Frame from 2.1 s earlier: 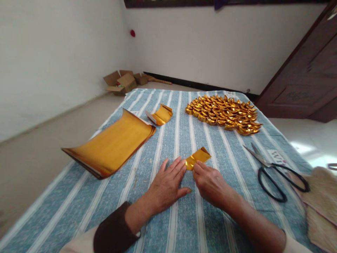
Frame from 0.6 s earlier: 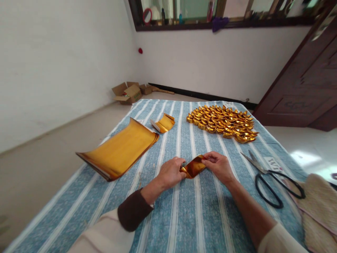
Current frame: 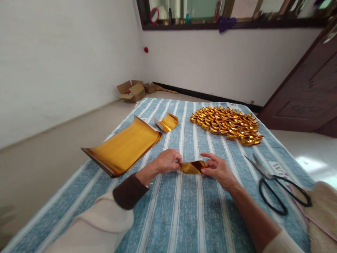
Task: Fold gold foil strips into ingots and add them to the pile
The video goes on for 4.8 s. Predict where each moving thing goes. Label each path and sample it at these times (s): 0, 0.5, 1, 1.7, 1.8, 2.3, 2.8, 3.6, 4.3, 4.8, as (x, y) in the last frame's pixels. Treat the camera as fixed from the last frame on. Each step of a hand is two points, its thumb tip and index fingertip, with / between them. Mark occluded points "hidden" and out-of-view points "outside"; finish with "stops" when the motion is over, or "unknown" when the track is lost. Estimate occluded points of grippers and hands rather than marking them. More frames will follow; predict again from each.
small gold foil strip: (192, 167) (187, 177) (187, 173) (186, 173) (185, 173) (188, 170) (185, 169) (185, 169) (187, 166) (187, 166)
left hand: (179, 169)/(179, 169) (177, 165)/(183, 167) (194, 159)/(203, 159) (192, 164)/(193, 170) (193, 166)/(194, 171) (185, 171)/(188, 172) (179, 185)/(183, 175) (180, 183)/(181, 178) (180, 171)/(184, 169) (180, 169)/(183, 165)
right hand: (201, 171)/(200, 155) (192, 178)/(192, 172) (190, 187)/(187, 181) (193, 176)/(188, 177) (194, 173)/(189, 174) (194, 172)/(191, 170) (192, 173)/(191, 170) stops

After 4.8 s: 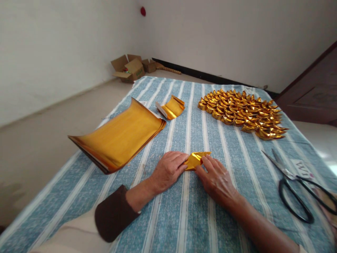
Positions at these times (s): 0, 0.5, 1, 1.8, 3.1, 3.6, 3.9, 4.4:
left hand: (187, 164)/(191, 159) (188, 164)/(190, 158) (188, 173)/(192, 167) (195, 201)/(194, 173) (198, 201)/(194, 173) (197, 201)/(194, 173) (197, 201)/(195, 172) (199, 202)/(195, 170)
right hand: (200, 171)/(196, 166) (198, 174)/(190, 166) (199, 174)/(189, 166) (201, 176)/(189, 164) (211, 170)/(203, 170) (210, 172)/(203, 171) (208, 173)/(200, 168) (204, 177)/(195, 169)

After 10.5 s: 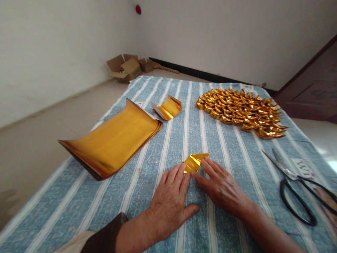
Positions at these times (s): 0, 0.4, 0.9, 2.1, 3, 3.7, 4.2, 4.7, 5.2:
left hand: (197, 207)/(190, 175) (198, 207)/(191, 175) (200, 208)/(191, 174) (179, 193)/(182, 177) (174, 192)/(174, 179) (191, 193)/(192, 173) (186, 174)/(189, 174) (188, 167)/(188, 168) (185, 166)/(187, 165)
right hand: (204, 180)/(193, 173) (201, 180)/(192, 173) (200, 180)/(193, 173) (200, 180)/(193, 174) (199, 180)/(193, 174) (199, 180)/(193, 173) (201, 179)/(195, 174) (204, 171)/(198, 172) (204, 161)/(199, 164)

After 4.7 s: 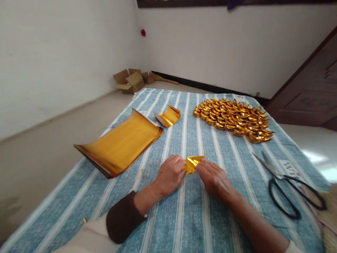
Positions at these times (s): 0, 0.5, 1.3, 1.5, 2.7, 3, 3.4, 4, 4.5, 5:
small gold foil strip: (192, 164) (191, 165) (190, 166) (190, 165) (192, 172) stops
left hand: (186, 168)/(186, 170) (183, 168)/(186, 167) (183, 169)/(184, 167) (183, 169)/(183, 167) (189, 177)/(188, 177) (189, 174)/(188, 176) (188, 170)/(185, 176) (189, 172)/(188, 175) stops
right hand: (200, 172)/(195, 173) (200, 163)/(196, 166) (198, 155)/(197, 161) (197, 158)/(197, 160) (199, 176)/(200, 180) (198, 172)/(201, 178) (198, 168)/(197, 171) stops

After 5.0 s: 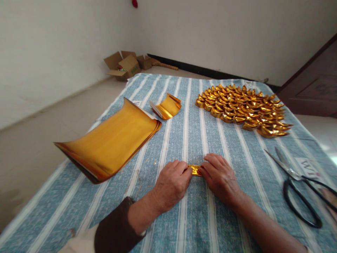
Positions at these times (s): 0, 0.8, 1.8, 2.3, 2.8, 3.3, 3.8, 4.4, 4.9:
left hand: (193, 173)/(190, 176) (188, 172)/(192, 174) (187, 172)/(189, 178) (188, 172)/(187, 175) (191, 172)/(191, 172) (190, 173)/(188, 174) (187, 172)/(188, 173) stops
right hand: (202, 167)/(201, 171) (201, 169)/(198, 170) (196, 173)/(196, 175) (197, 173)/(195, 174) (197, 175)/(195, 175) (198, 181)/(192, 176) (204, 186)/(196, 180) (208, 183)/(197, 180) (212, 178)/(199, 175)

